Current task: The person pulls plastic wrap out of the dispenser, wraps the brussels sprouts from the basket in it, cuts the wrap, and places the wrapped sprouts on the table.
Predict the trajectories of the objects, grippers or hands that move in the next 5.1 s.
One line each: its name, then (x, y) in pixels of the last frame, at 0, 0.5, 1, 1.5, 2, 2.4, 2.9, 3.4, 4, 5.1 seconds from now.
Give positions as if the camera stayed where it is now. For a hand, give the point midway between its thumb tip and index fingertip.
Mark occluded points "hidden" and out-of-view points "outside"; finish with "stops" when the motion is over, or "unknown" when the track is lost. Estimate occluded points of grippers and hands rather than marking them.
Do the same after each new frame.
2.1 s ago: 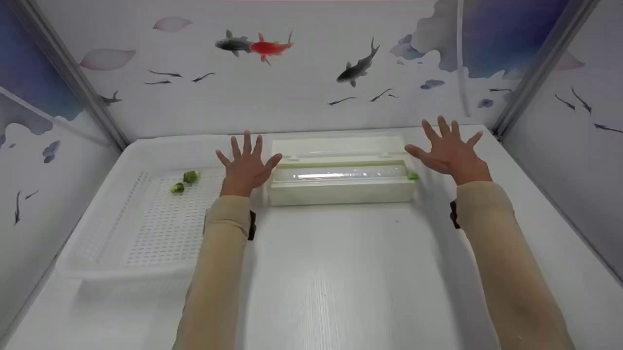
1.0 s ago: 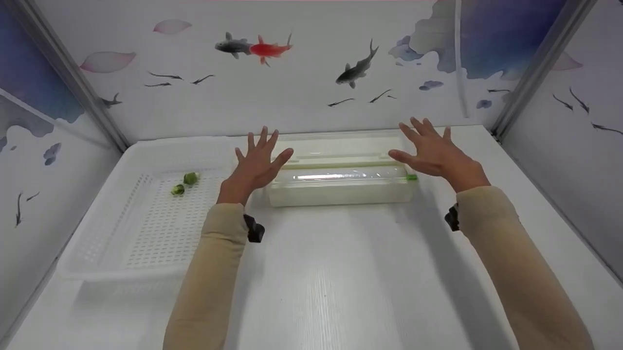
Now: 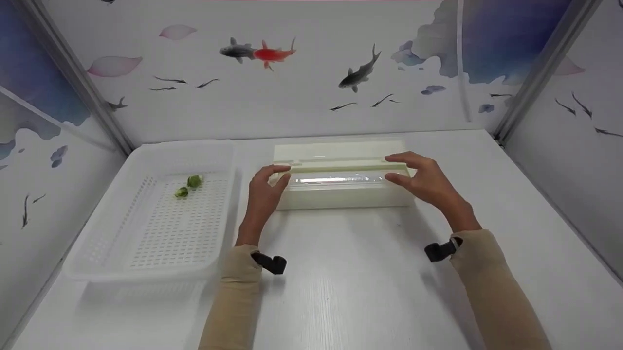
clear plastic wrap: (341, 180) (341, 180) (339, 180) (339, 180) (339, 179) (340, 178) (340, 173) (342, 169) (344, 165) (344, 154)
left hand: (296, 173) (293, 181) (292, 183) (291, 182) (289, 181) (289, 177) (288, 165) (287, 156) (286, 144) (285, 126)
right hand: (389, 169) (391, 175) (394, 183) (396, 182) (397, 177) (398, 173) (398, 162) (399, 153) (404, 144) (411, 124)

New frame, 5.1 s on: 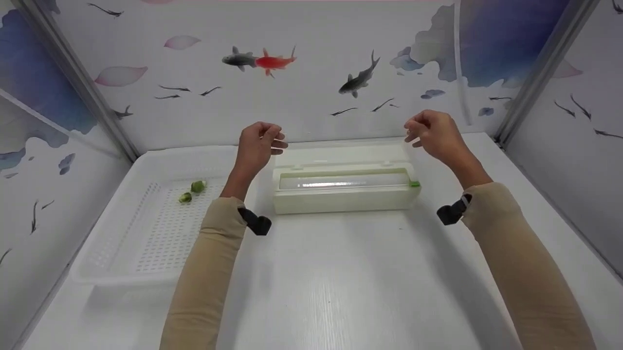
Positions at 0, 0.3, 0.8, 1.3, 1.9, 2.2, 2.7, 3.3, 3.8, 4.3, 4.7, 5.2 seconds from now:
clear plastic wrap: (345, 158) (345, 155) (345, 148) (345, 143) (345, 138) (346, 138) (347, 142) (351, 159) (351, 176) (353, 195) (351, 214) (352, 233)
left hand: (286, 131) (286, 127) (284, 115) (281, 103) (278, 92) (277, 91) (276, 101) (277, 128) (281, 163) (283, 208) (284, 248) (290, 281)
right hand: (410, 128) (411, 122) (414, 107) (418, 94) (422, 80) (427, 79) (434, 91) (444, 120) (442, 157) (444, 205) (441, 235) (433, 262)

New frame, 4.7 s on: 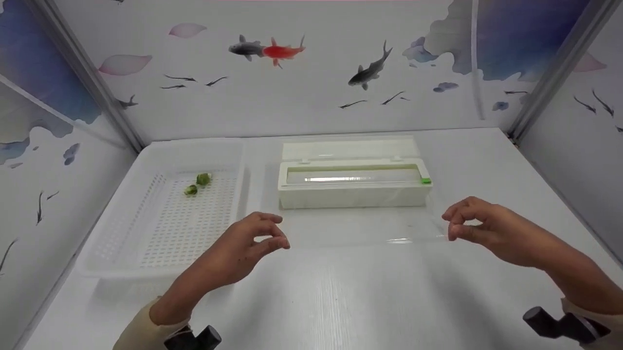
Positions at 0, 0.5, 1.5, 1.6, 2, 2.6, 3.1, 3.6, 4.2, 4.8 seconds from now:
clear plastic wrap: (362, 212) (362, 231) (359, 237) stops
left hand: (292, 246) (298, 278) (304, 289) (304, 290) (300, 293) (299, 291) (299, 290) (295, 283) (275, 200) (248, 159)
right hand: (454, 236) (445, 262) (433, 275) (434, 273) (430, 275) (433, 284) stops

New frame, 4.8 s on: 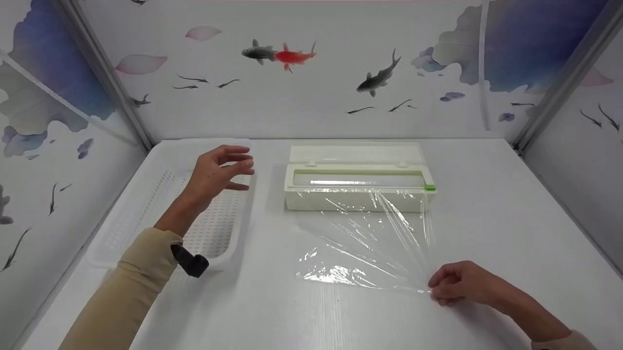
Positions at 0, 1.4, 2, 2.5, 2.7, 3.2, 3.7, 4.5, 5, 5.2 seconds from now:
small brussels sprout: (199, 188) (199, 188) (199, 188) (199, 188) (201, 187) (202, 183) (204, 164) (202, 134) (230, 124) (244, 124)
left hand: (257, 159) (196, 161) (198, 167) (201, 178) (203, 182) (205, 180) (207, 161) (209, 132) (234, 124) (248, 124)

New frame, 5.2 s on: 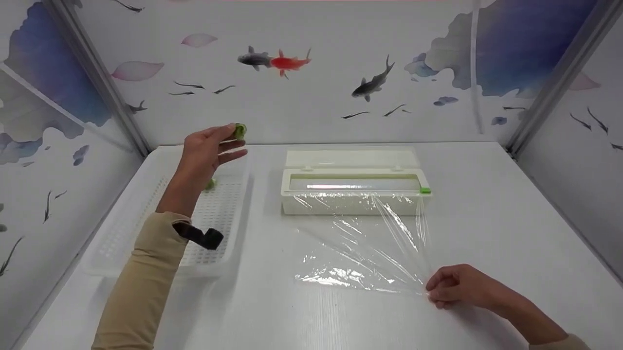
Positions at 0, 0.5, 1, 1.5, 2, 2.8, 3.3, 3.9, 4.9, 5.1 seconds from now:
small brussels sprout: (239, 131) (284, 148) (322, 172) (355, 217) (367, 244) (364, 263) stops
left hand: (244, 131) (286, 147) (324, 172) (359, 215) (371, 241) (370, 260) (344, 253) (307, 265) (302, 276) (303, 270)
right hand: (431, 293) (432, 293) (431, 292) (431, 293) (431, 293) (431, 293) (431, 290) (446, 286) (433, 286) (433, 280)

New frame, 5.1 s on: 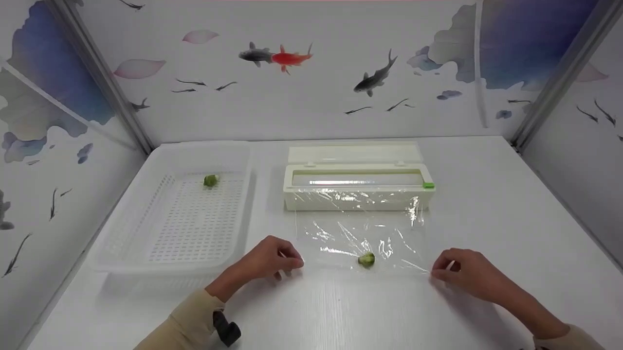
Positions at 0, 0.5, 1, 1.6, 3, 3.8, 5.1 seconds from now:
clear plastic wrap: (364, 235) (363, 230) (362, 229) (362, 229) (362, 228) (361, 226) (361, 220)
small brussels sprout: (366, 260) (366, 260) (366, 260) (366, 260) (366, 256) (367, 251) (363, 242)
left hand: (306, 265) (307, 253) (306, 255) (312, 244) (368, 257) (368, 252) (364, 244)
right hand: (436, 275) (431, 261) (429, 264) (426, 253) (374, 257) (374, 252) (372, 241)

